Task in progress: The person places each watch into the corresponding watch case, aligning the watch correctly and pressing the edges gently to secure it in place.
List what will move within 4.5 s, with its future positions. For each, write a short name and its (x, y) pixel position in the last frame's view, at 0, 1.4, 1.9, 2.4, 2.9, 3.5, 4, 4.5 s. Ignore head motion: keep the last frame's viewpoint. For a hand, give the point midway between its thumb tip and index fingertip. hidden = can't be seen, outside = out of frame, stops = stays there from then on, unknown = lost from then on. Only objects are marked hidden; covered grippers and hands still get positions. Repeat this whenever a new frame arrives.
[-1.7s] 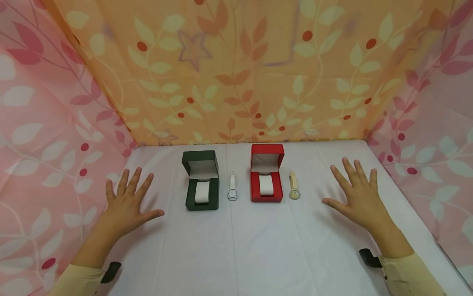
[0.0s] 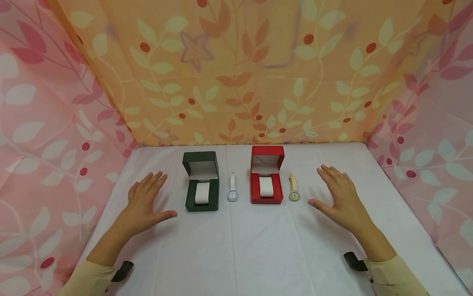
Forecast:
left hand: (169, 196) (180, 197) (185, 196) (188, 196) (192, 195) (193, 195) stops
right hand: (314, 187) (296, 190) (288, 192) (280, 193) (272, 195) (262, 195) (253, 195) (246, 193)

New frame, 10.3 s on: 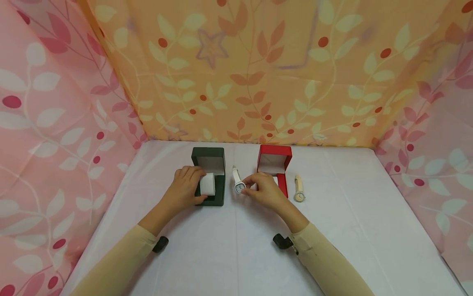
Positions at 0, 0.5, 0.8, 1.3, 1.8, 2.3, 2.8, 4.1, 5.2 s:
white watch with square silver face: (240, 187) (243, 186) (244, 186) (247, 187) (249, 188) (249, 190) (247, 193) (244, 185) (243, 183)
white watch cushion: (207, 184) (206, 183) (209, 181) (214, 183) (223, 188) (231, 190) (235, 194) (238, 190) (236, 187)
left hand: (204, 187) (203, 185) (205, 183) (210, 185) (220, 190) (228, 194) (232, 197) (235, 192) (233, 188)
right hand: (241, 190) (243, 189) (245, 189) (248, 189) (250, 191) (250, 194) (248, 196) (247, 192) (245, 196)

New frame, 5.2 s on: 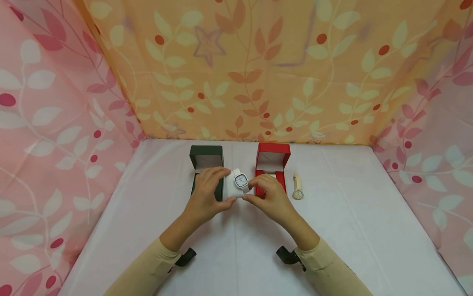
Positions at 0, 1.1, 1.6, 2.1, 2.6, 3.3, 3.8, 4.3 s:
white watch with square silver face: (241, 181) (244, 180) (245, 180) (243, 180) (243, 182) (243, 183) (249, 189) (253, 193)
white watch cushion: (234, 186) (236, 184) (237, 184) (236, 184) (235, 185) (237, 186) (243, 189) (247, 193)
left hand: (232, 187) (233, 187) (233, 186) (232, 186) (232, 187) (233, 187) (238, 192) (241, 195)
right hand: (243, 194) (245, 192) (246, 192) (245, 192) (245, 194) (247, 196) (258, 194) (256, 195)

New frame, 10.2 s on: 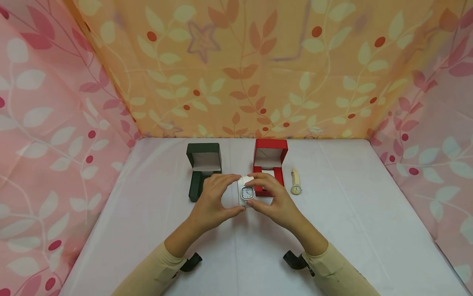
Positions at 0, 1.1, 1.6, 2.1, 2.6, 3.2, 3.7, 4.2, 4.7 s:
white watch with square silver face: (248, 192) (244, 191) (233, 189) (220, 184) (212, 181) (208, 178) (206, 177) stops
white watch cushion: (245, 192) (244, 191) (232, 189) (220, 185) (212, 182) (208, 180) (206, 178) stops
left hand: (242, 195) (239, 193) (227, 192) (215, 187) (207, 184) (203, 182) (200, 180) stops
right hand: (245, 195) (248, 191) (236, 190) (224, 185) (216, 182) (212, 180) (210, 177) stops

